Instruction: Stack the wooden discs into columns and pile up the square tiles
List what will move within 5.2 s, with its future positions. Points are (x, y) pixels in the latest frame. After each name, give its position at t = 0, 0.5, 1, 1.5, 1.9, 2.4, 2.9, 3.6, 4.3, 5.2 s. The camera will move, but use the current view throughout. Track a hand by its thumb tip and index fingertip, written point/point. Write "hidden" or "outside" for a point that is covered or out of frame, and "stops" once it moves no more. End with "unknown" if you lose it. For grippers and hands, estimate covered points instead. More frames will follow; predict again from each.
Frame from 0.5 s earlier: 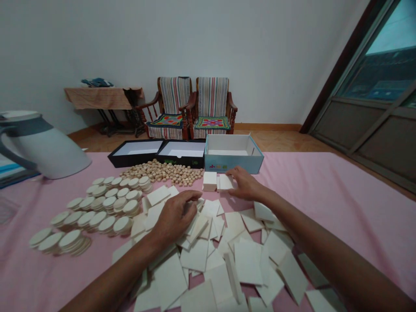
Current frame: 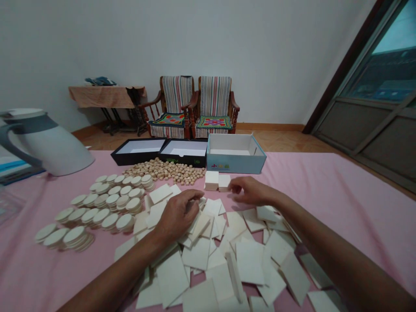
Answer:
small square wooden tile: (236, 222) (236, 221) (227, 178) (226, 179) (226, 179) hidden hidden hidden hidden hidden
small square wooden tile: hidden (264, 201) (264, 201) (264, 201) (260, 204) (225, 179) (229, 179) stops
small square wooden tile: (254, 220) (254, 220) (254, 220) (254, 220) (254, 220) (254, 220) (256, 221) (256, 216) (262, 235) (262, 235)
large square wooden tile: hidden hidden hidden hidden hidden hidden outside outside outside (258, 287)
left hand: (196, 202)/(204, 197) (196, 202)/(203, 197) (196, 202)/(203, 197) (196, 202)/(203, 196) (196, 198)/(201, 194) (195, 200)/(201, 197) (201, 202)/(206, 199) (241, 259)/(241, 253) outside (256, 267)/(261, 257)
right hand: (237, 198)/(230, 192) (250, 231)/(231, 215) (231, 186)/(226, 174) (258, 207)/(249, 194) (264, 213)/(253, 197) (230, 184)/(226, 172) (257, 228)/(248, 219) (253, 260)/(237, 227) (273, 258)/(261, 237) (265, 226)/(254, 211)

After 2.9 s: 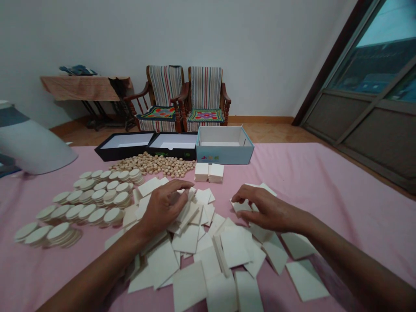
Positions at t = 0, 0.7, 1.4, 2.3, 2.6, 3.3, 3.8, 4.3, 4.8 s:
small square wooden tile: (241, 206) (240, 201) (242, 217) (242, 217) (232, 197) (215, 169) stops
small square wooden tile: hidden hidden hidden hidden hidden (232, 191) (230, 191) (228, 175) (229, 175)
large square wooden tile: (248, 291) (248, 291) (255, 301) (242, 264) stops
left hand: (188, 193)/(193, 189) (226, 241)/(227, 236) outside (240, 247)/(246, 239) (226, 242)/(238, 233) (196, 243)/(210, 236) stops
right hand: (241, 213)/(234, 206) (238, 241)/(224, 213) (255, 238)/(245, 221) (250, 211)/(240, 198) (235, 195)/(226, 181) (227, 174)/(219, 170) (237, 199)/(225, 181) (231, 181)/(227, 169) (236, 201)/(228, 187)

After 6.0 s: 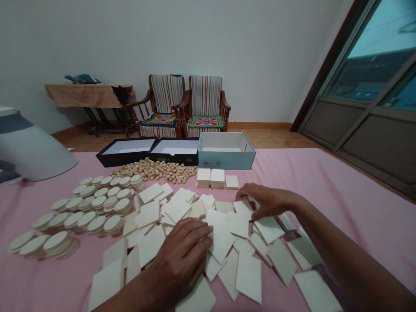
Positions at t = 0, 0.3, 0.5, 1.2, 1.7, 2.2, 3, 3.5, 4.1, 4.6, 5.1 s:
small square wooden tile: (244, 209) (244, 208) (241, 193) (231, 179) (231, 179) hidden hidden hidden hidden hidden hidden
small square wooden tile: hidden hidden (245, 210) (245, 210) (245, 207) (231, 179) (233, 179) (233, 179) hidden hidden hidden
small square wooden tile: (238, 224) (238, 224) (238, 224) (238, 224) (238, 224) (238, 224) (242, 205) (245, 204) (232, 177) stops
small square wooden tile: (224, 207) (224, 207) (224, 207) (224, 207) (224, 207) (224, 207) (224, 207) (224, 207) (224, 207) (224, 206) (239, 209)
right hand: (255, 217)/(238, 200) (253, 224)/(238, 204) (246, 204)/(236, 188) (247, 199)/(236, 191) (254, 218)/(238, 203) (237, 185)/(231, 175) (245, 213)/(241, 200) (249, 214)/(236, 197) (234, 183)/(231, 171) (223, 210)/(217, 199) (249, 216)/(236, 200)

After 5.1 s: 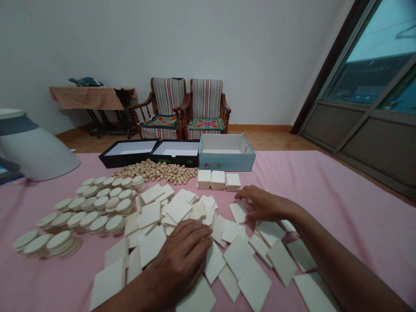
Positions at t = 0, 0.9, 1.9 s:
small square wooden tile: (239, 211) (233, 178) (233, 177)
right hand: (249, 218)/(236, 201) (242, 182)/(236, 171) (243, 179)/(249, 180)

